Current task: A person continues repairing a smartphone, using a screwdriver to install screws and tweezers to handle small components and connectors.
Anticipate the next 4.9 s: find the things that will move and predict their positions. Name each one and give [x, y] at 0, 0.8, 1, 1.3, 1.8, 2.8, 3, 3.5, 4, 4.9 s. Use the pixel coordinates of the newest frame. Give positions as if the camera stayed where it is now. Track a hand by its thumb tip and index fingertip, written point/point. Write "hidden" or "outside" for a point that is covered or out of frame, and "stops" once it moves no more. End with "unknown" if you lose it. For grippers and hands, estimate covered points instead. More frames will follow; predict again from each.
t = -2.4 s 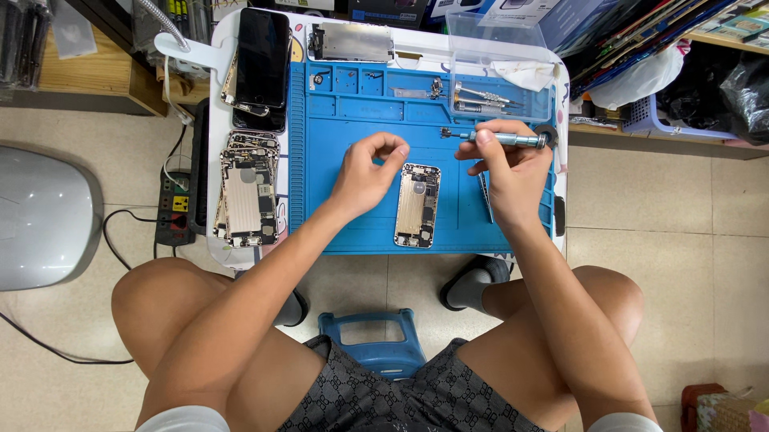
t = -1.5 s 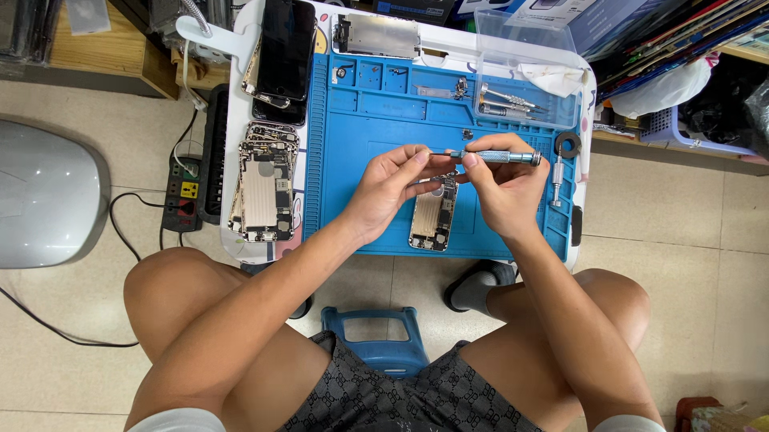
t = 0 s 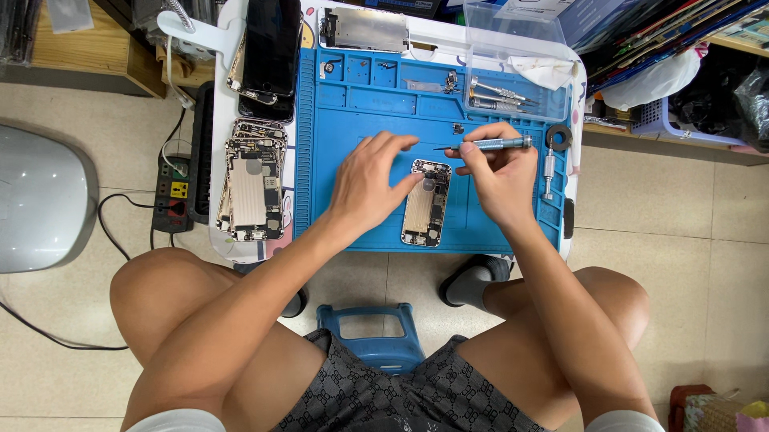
blue precision screwdriver: [493, 144] [456, 159] [455, 160] [454, 160] [441, 164] [426, 160] [424, 158] [422, 156] [417, 155] [425, 155]
left hand: [420, 177]/[417, 141] [410, 198]/[417, 167] [411, 198]/[416, 166] [410, 199]/[413, 162] [408, 200]/[412, 167] [410, 198]/[410, 165] [409, 199]/[410, 165] [411, 197]/[412, 158] stops
right hand: [462, 143]/[463, 143] [437, 166]/[438, 161] [436, 165]/[437, 161] [436, 166]/[437, 161] [426, 164]/[428, 161] [431, 152]/[427, 152] [423, 146]/[428, 151] [427, 156]/[423, 151] [424, 157]/[422, 152] [432, 150]/[431, 148]

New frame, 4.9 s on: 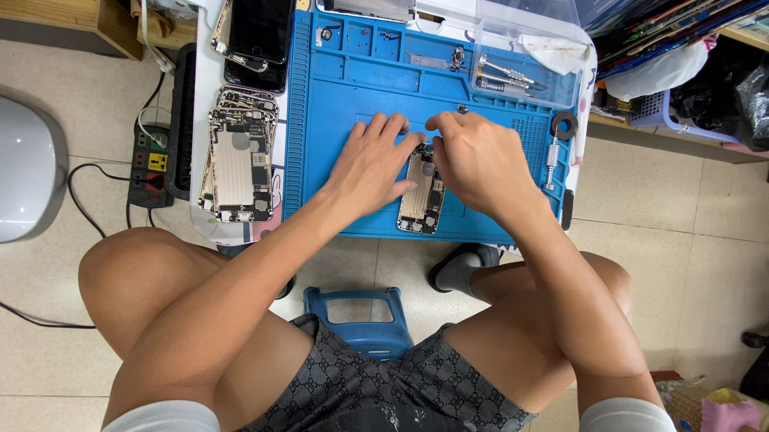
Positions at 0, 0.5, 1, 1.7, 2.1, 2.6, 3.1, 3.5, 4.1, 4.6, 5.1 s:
blue precision screwdriver: [433, 137] [424, 136] [440, 141] [568, 137] [575, 146] [570, 152] [567, 157] stops
small black camera module: [463, 109] [463, 109] [463, 109] [463, 109] [463, 109] [463, 109] [463, 109] [463, 109] [461, 110] [461, 113] [457, 140]
left hand: [410, 182]/[417, 141] [410, 183]/[411, 143] [411, 183]/[414, 140] [414, 181]/[418, 155] [411, 182]/[418, 155] [410, 180]/[418, 154] [435, 191]/[439, 152] [430, 194]/[435, 154] [422, 197]/[421, 155] [423, 197]/[421, 156] [424, 196]/[428, 156]
right hand: [439, 132]/[438, 130] [424, 136]/[432, 134] [447, 141]/[443, 133] [569, 143]/[574, 130] [573, 156]/[582, 140] [566, 161]/[576, 144] [520, 134]/[516, 133] [472, 114]/[468, 111] [468, 115]/[467, 107] [461, 121]/[466, 118] [466, 144]/[458, 141]

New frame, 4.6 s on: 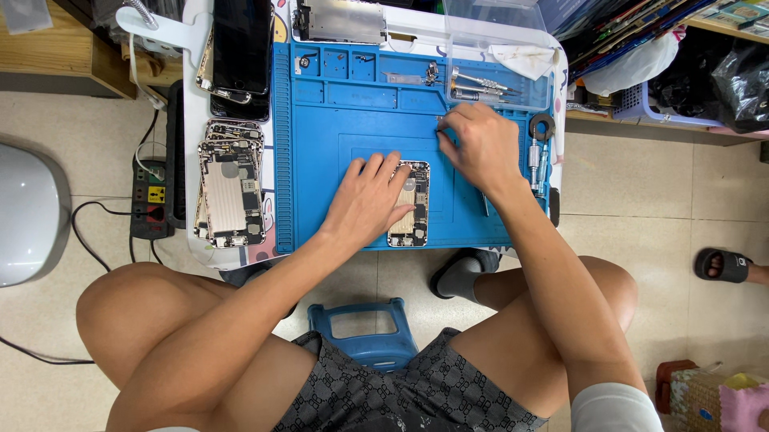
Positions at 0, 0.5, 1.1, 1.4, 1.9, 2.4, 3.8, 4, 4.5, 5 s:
small black camera module: [440, 125] [437, 151] [427, 167] stops
left hand: [411, 208]/[405, 169] [411, 207]/[412, 169] [413, 208]/[409, 172] [412, 209]/[409, 171] [412, 209]/[409, 177] [414, 206]/[422, 171] stops
right hand: [441, 133]/[445, 130] [446, 155]/[438, 152] [436, 165]/[430, 162] [435, 166]/[431, 163] stops

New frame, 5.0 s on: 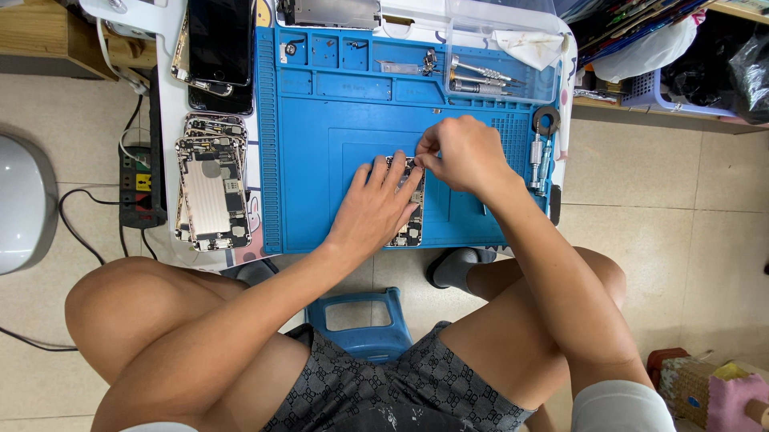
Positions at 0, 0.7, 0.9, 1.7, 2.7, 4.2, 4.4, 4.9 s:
tiny metal bracket: [436, 112] [436, 112] [436, 112] [436, 112] [439, 124] [434, 154] [422, 162] [416, 161]
right hand: [425, 158]/[426, 158] [429, 156]/[426, 154] [423, 159]/[421, 156] [453, 127]/[450, 123] [437, 126]/[442, 132] [433, 154]/[441, 156] [423, 161]/[430, 162] [422, 167]/[429, 167]

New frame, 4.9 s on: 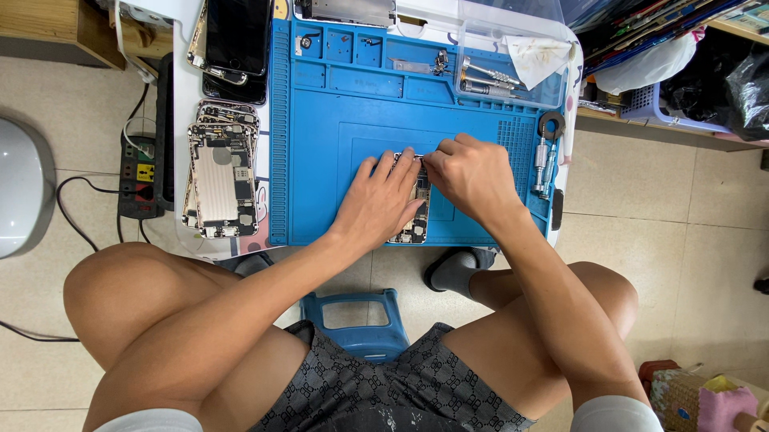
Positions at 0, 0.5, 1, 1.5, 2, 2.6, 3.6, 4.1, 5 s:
blue precision screwdriver: [550, 164] [550, 164] [550, 164] [550, 164] [550, 164] [550, 164] [554, 170] [582, 136] [483, 132]
right hand: [429, 167]/[436, 166] [428, 166]/[435, 165] [433, 154]/[431, 156] [434, 156]/[432, 158] [434, 151]/[431, 158] [443, 146]/[437, 151] [558, 165]/[558, 170] [579, 138]/[583, 131] [476, 127]/[474, 116]

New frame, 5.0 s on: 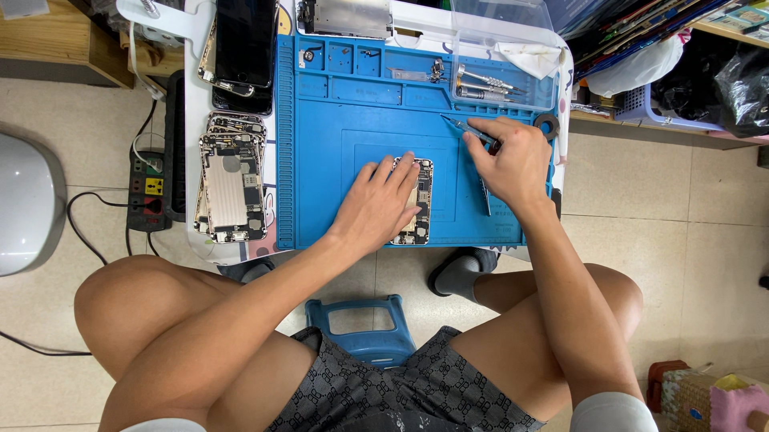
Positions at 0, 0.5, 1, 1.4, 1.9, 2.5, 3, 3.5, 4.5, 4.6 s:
blue precision screwdriver: [478, 134] [487, 128] [476, 138] [513, 130] [484, 142] [482, 142] [486, 140] [458, 143] [450, 142] [450, 142]
left hand: [418, 210]/[415, 169] [405, 152]/[406, 136] [417, 148]/[420, 141] [418, 155]/[423, 151] [418, 163]/[422, 160] [422, 165]/[424, 162] [422, 168]/[421, 156] [423, 214]/[414, 169] stops
right hand: [472, 131]/[469, 120] [476, 132]/[476, 120] [464, 139]/[468, 134] [494, 129]/[495, 124] [468, 139]/[462, 145] [466, 140]/[461, 146] [470, 137]/[464, 144] [442, 142]/[446, 148] [436, 143]/[439, 147] [435, 144]/[438, 148]

